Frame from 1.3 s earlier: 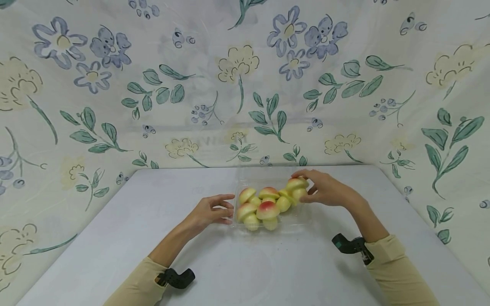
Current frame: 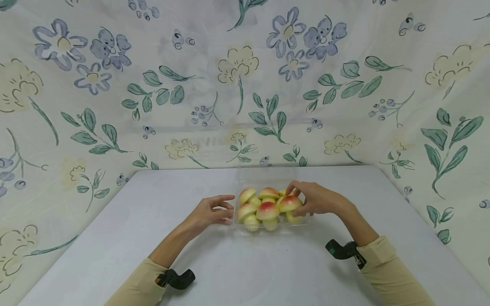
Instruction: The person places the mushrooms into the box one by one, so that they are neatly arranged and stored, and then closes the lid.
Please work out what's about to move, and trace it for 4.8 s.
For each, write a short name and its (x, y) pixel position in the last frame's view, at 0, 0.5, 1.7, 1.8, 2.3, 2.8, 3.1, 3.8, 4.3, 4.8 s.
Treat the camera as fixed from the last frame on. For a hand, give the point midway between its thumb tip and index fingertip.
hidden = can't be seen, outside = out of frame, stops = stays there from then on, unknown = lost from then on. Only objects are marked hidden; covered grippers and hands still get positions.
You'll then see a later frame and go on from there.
right hand: (277, 205) (279, 203) (288, 189) (288, 189) (288, 185) (287, 184) (285, 184) (286, 181) (286, 174) (286, 169)

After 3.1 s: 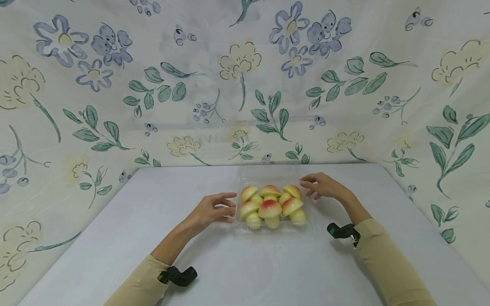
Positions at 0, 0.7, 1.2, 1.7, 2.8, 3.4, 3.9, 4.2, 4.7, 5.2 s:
clear plastic box with hinged lid: (271, 207) (271, 207) (271, 206) (271, 206) (268, 200) (267, 198) stops
left hand: (224, 201) (224, 201) (223, 201) (223, 201) (220, 198) (219, 198) (217, 191) (215, 189) (216, 189) (219, 195)
right hand: (287, 182) (288, 179) (289, 172) (288, 167) (288, 154) (291, 157) (293, 170) (293, 178) (292, 188) (290, 192)

